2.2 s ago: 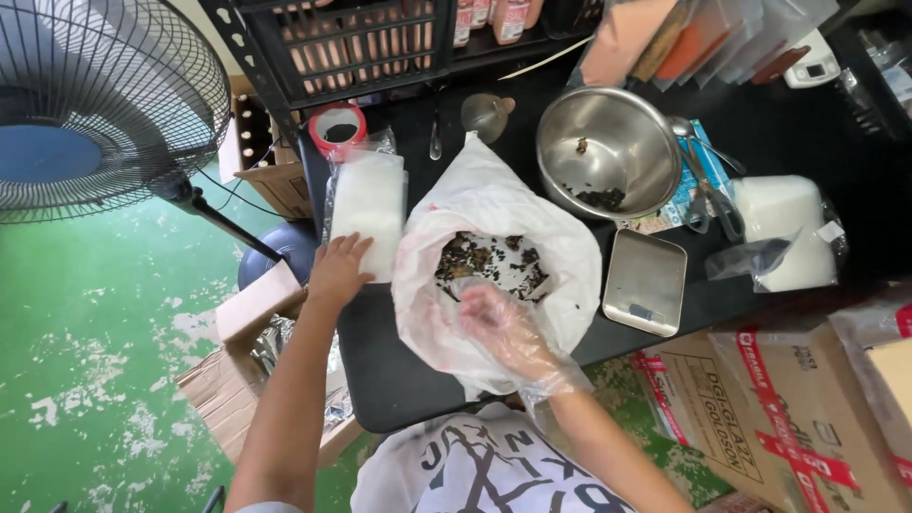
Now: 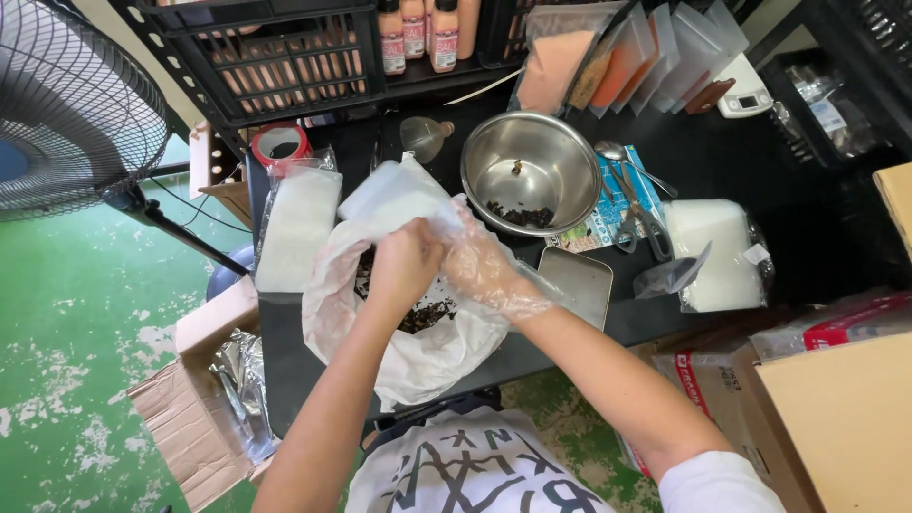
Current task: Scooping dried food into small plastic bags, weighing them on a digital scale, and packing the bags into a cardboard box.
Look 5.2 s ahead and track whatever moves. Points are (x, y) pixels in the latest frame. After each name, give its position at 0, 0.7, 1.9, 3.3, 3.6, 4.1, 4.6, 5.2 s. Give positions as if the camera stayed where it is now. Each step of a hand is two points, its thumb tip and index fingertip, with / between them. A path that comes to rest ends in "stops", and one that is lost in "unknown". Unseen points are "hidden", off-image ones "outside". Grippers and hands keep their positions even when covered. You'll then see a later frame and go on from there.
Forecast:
frosted zip pouch: (396, 202) (407, 230) (438, 225) (469, 208) (486, 214) (462, 221) (452, 257) (474, 322)
left hand: (435, 246)/(430, 249) (371, 230)/(352, 221) (387, 215)/(396, 224) (492, 223)/(461, 167) (513, 245)/(477, 195) (479, 240)/(447, 196) (435, 218)/(437, 189) (467, 279)/(477, 250)
right hand: (454, 233)/(431, 261) (447, 258)/(435, 259) (494, 245)/(479, 224) (521, 162)/(518, 147) (501, 179)/(517, 135) (503, 166)/(502, 154) (481, 181)/(497, 160) (493, 266)/(514, 267)

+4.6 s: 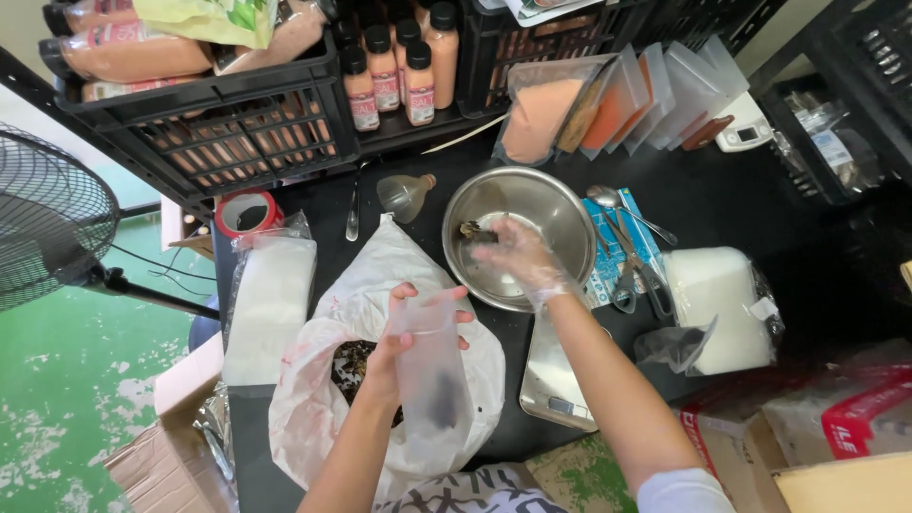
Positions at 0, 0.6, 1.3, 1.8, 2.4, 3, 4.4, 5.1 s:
frosted zip pouch: (432, 378) (459, 452) (416, 401) (420, 365) (464, 454) (475, 473) (486, 459) (473, 456)
left hand: (410, 336)/(414, 292) (450, 402)/(462, 359) (414, 438)/(390, 402) (386, 325)/(403, 292) (445, 381)/(505, 365) (468, 403)/(474, 368) (459, 400)/(477, 365) (447, 390)/(466, 362)
right hand: (466, 263)/(483, 235) (477, 409)/(501, 408) (502, 244)/(496, 221) (470, 247)/(471, 238) (464, 397)/(460, 390) (479, 426)/(479, 417) (507, 398)/(501, 406) (483, 412)/(480, 409)

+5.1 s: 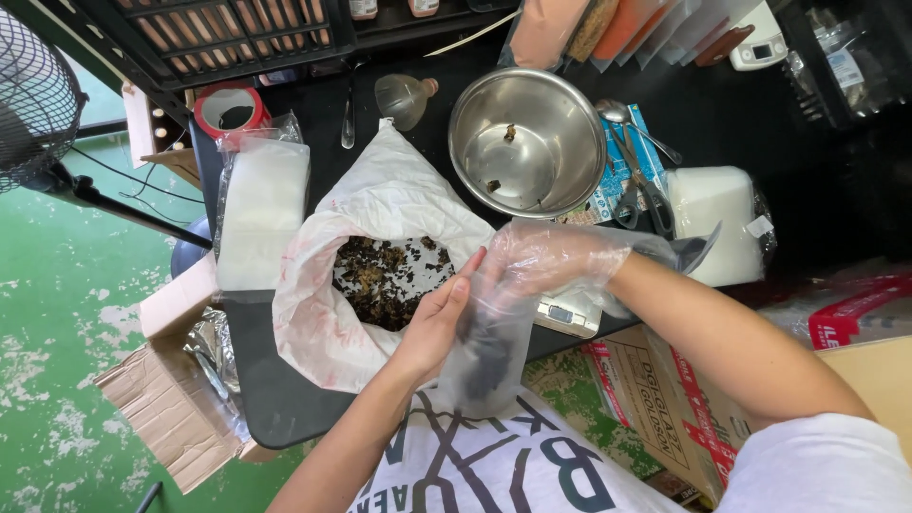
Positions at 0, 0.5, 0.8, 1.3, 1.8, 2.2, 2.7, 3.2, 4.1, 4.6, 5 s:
frosted zip pouch: (489, 342) (488, 351) (488, 344) (479, 326) (462, 277) (465, 245) (468, 308) (285, 305) (405, 324) (530, 346) (624, 269)
left hand: (464, 277)/(483, 251) (479, 281)/(500, 253) (467, 275)/(487, 248) (489, 337)/(489, 327) (471, 283)/(463, 271) (488, 272)/(469, 251) (495, 345)/(454, 275) (338, 324)/(309, 305) (430, 366)/(402, 315) (546, 356)/(531, 319) (605, 283)/(602, 250)
right hand: (498, 303)/(493, 303) (525, 314)/(522, 320) (522, 334)/(509, 338) (522, 141)/(513, 144) (493, 194)/(475, 176) (503, 178)/(490, 164) (477, 276)/(466, 282) (413, 300)/(397, 258) (427, 309)/(411, 285) (578, 296)/(558, 302) (696, 275)/(682, 274)

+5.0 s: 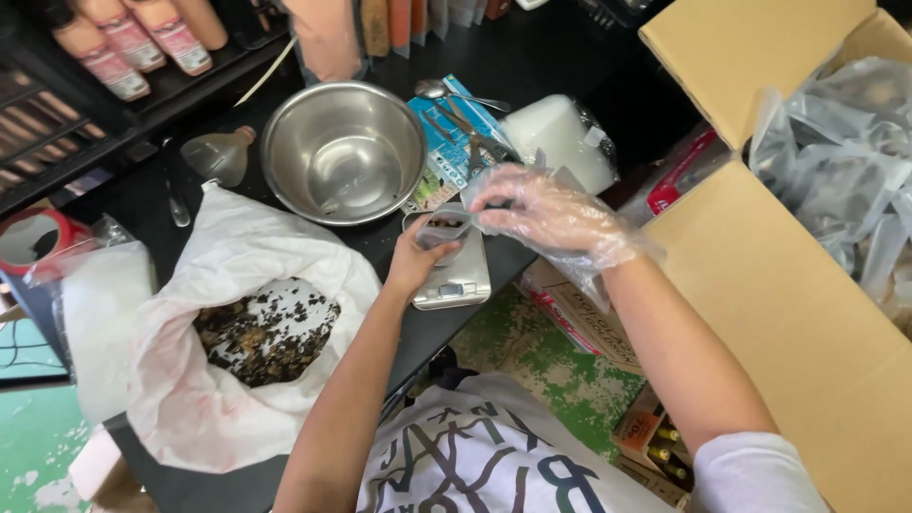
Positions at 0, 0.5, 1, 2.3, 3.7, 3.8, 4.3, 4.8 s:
frosted zip pouch: (443, 235) (406, 209) (394, 223) (446, 236) (429, 237) (423, 237) (433, 223) (410, 238)
left hand: (464, 250)/(450, 222) (420, 216)/(400, 200) (406, 215)/(390, 203) (401, 256)/(400, 235) (402, 267)/(400, 257) (421, 260)/(405, 213) (454, 248)/(424, 207) (266, 369)/(268, 363)
right hand: (476, 219)/(476, 221) (454, 327)/(435, 289) (435, 325)/(439, 313) (476, 250)/(472, 226) (441, 232)/(452, 228) (437, 236)/(446, 229) (433, 221)/(450, 203) (277, 345)/(278, 326)

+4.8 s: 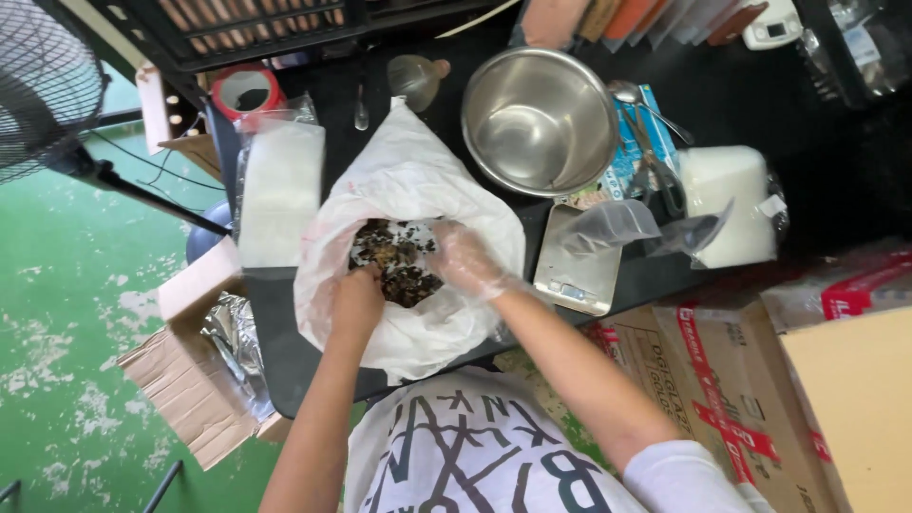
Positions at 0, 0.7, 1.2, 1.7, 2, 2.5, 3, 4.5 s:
left hand: (379, 284)/(381, 279) (394, 292)/(391, 280) (400, 296)/(400, 278) (395, 294)/(398, 282) (397, 282)/(397, 274) (411, 264)/(405, 256) (415, 276)/(412, 270) (417, 274)/(413, 268)
right hand: (419, 270)/(421, 253) (510, 251)/(511, 236) (612, 217)/(618, 199) (415, 298)/(416, 296) (420, 286)/(419, 280) (394, 283)/(388, 255) (501, 252)/(498, 237) (415, 273)/(415, 261)

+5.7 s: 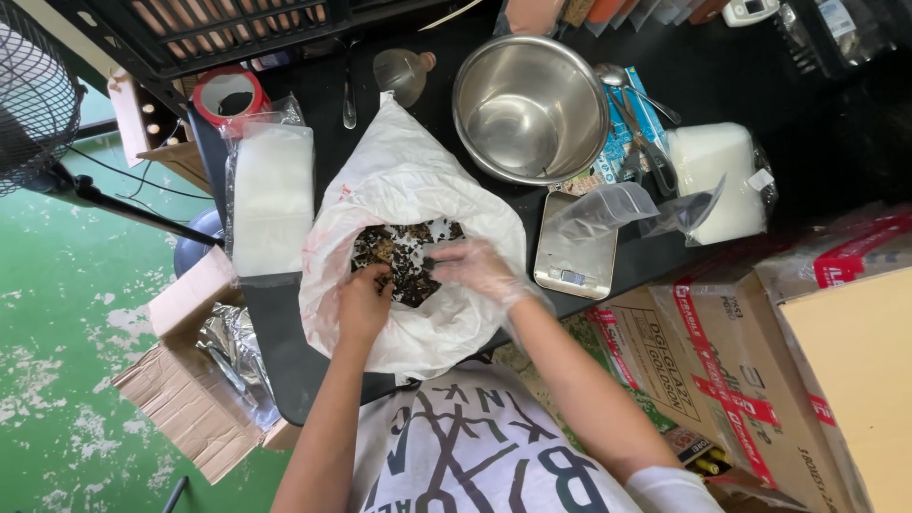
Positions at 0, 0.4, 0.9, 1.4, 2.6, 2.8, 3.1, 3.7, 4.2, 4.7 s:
frosted zip pouch: (601, 215) (601, 215) (601, 215) (601, 215) (531, 329) (524, 344) (522, 357) (546, 322) (552, 245) (735, 186)
frosted zip pouch of dried food: (684, 214) (684, 214) (684, 214) (684, 214) (684, 214) (684, 214) (684, 214) (684, 214) (684, 214) outside
left hand: (390, 288)/(384, 271) (392, 290)/(387, 272) (390, 290)/(387, 273) (411, 280)/(414, 267) (554, 319)/(551, 288) (537, 321)/(546, 314) (526, 309)/(520, 335) (559, 263)/(566, 293) (557, 200)/(565, 210) (818, 122)/(811, 131)
right hand: (434, 278)/(428, 252) (606, 209)/(612, 181) (642, 206)/(648, 175) (438, 287)/(428, 264) (562, 298)/(570, 299) (548, 296)/(548, 269) (540, 299)/(533, 302) (610, 308)/(602, 313) (677, 230)/(691, 202) outside

